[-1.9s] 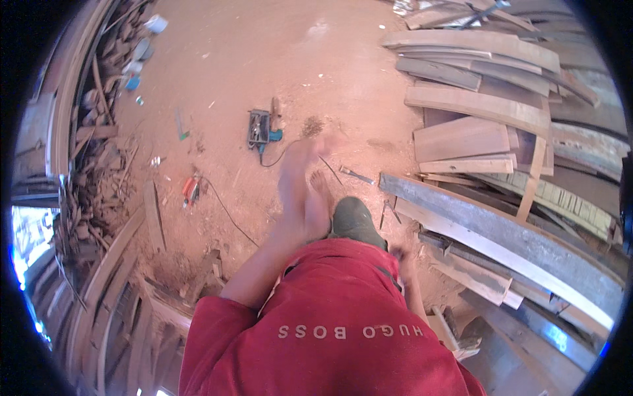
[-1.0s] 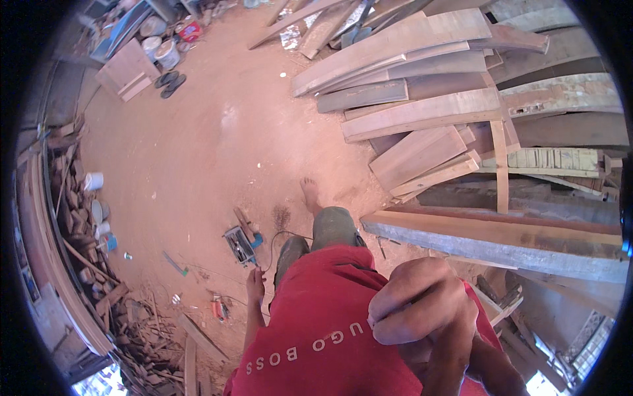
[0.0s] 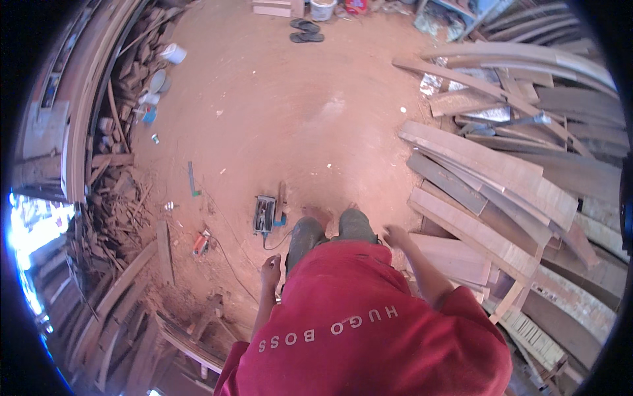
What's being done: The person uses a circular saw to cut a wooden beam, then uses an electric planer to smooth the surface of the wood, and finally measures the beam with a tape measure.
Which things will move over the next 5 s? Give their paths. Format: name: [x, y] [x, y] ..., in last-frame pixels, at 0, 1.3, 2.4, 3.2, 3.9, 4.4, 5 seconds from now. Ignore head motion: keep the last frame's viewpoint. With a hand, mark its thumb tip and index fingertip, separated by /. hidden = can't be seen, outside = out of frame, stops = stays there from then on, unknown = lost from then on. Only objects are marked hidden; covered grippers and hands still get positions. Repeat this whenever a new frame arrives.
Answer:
left hand: [279, 256]/[275, 258] [310, 295]/[314, 291] [330, 338]/[335, 332] [272, 388]/[279, 385] outside outside/[341, 391] outside
right hand: [379, 240]/[381, 231] [262, 358]/[265, 363] [250, 339]/[251, 335] [225, 354]/[224, 352] [242, 335]/[240, 331] [251, 376]/[250, 372] [263, 387]/[263, 384]

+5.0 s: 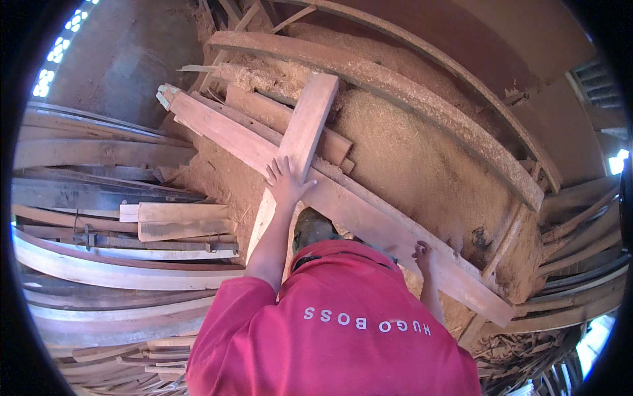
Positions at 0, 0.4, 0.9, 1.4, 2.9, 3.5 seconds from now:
smooth short wooden beam: [296, 156] [290, 165] [239, 144] [220, 126] hidden hidden
left hand: [312, 184]/[283, 158] [291, 188]/[284, 151] [235, 160]/[260, 138] [236, 157]/[258, 128] [399, 326]/[409, 327] [414, 330]/[421, 324]
right hand: [416, 247]/[416, 243] [390, 269]/[392, 267] [356, 250]/[361, 248] [329, 270]/[334, 270] [314, 322]/[313, 323] [330, 354]/[327, 352]

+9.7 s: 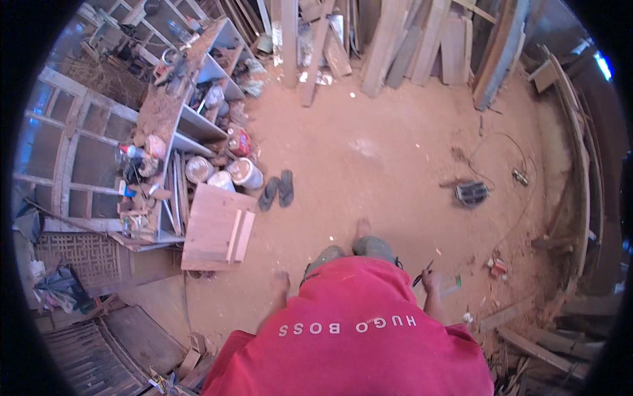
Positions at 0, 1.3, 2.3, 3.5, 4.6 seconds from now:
black tape measure with yellow blade: hidden hidden hidden [361, 44] [512, 59]
dark pencil: [423, 273] [360, 51] [324, 59] [388, 54] [521, 64]
left hand: [293, 267]/[289, 265] [251, 73]/[249, 75] [227, 86]/[221, 86] [363, 48]/[373, 46] [512, 63]/[513, 68]
right hand: [428, 270]/[430, 275] [358, 47]/[363, 53] [323, 56]/[327, 58] [390, 52]/[387, 51] [516, 56]/[515, 63]

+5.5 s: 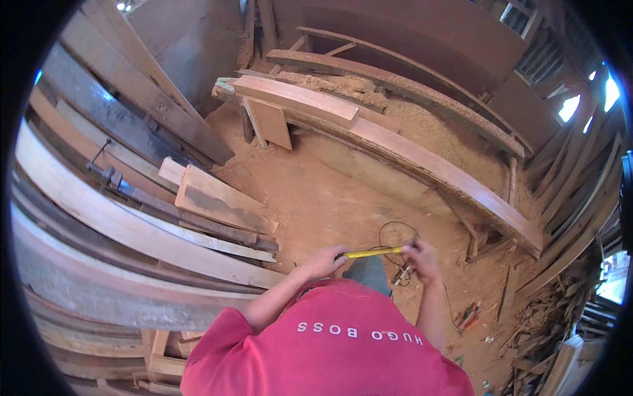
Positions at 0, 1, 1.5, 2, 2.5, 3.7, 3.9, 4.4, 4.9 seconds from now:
smooth short wooden beam: [295, 97] [295, 97] [295, 97] [295, 97] [295, 97] [295, 97] [295, 97] [299, 100] [307, 93]
black tape measure with yellow blade: [339, 257] [314, 165] [318, 167] [319, 168] [319, 168] [356, 121] [390, 104] [412, 164] [367, 178]
dark pencil: [413, 245] [409, 192] [409, 189] [409, 190] [409, 188] [392, 119] [394, 103] [404, 157] [373, 179]
left hand: [348, 260]/[349, 252] [318, 161]/[316, 170] [322, 162]/[320, 170] [325, 162]/[323, 171] [323, 163]/[323, 171] [350, 106]/[351, 114] [381, 93]/[377, 96] [296, 106]/[305, 86] [294, 94]/[317, 88]
right hand: [405, 248]/[405, 249] [405, 194]/[407, 199] [405, 192]/[406, 196] [406, 192]/[408, 197] [407, 191]/[409, 194] [386, 118]/[385, 124] [387, 104]/[383, 108] [409, 157]/[409, 162] [360, 172]/[361, 178]

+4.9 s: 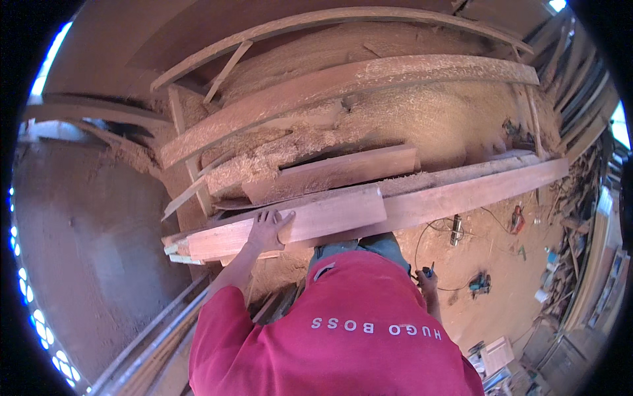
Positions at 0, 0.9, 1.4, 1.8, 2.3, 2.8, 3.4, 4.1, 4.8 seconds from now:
smooth short wooden beam: [287, 224] [278, 92] [273, 96] stops
rough dusty wooden beam: hidden [305, 116] [305, 116] [301, 122] [286, 148] [373, 193] [420, 207] [419, 219] [421, 209]
black tape measure with yellow blade: [426, 273] [415, 293] [410, 290] [418, 293] [425, 257] [436, 235] [463, 261] [467, 274] [447, 292]
dark pencil: [432, 270] [420, 289] [414, 285] [423, 289] [429, 251] [448, 226] hidden hidden [457, 288]
left hand: [280, 246]/[293, 212] [273, 114]/[274, 84] [323, 120]/[327, 130] [320, 116]/[325, 125] [295, 159]/[302, 160] [406, 230]/[402, 232] [462, 271]/[454, 264] [393, 208]/[411, 192] [404, 222]/[406, 185]
right hand: [417, 270]/[420, 272] [404, 290]/[415, 290] [400, 288]/[412, 286] [407, 292]/[418, 291] [416, 259]/[424, 252] [436, 227]/[432, 227] [469, 245]/[459, 249] [478, 253]/[466, 256] [455, 278]/[448, 284]

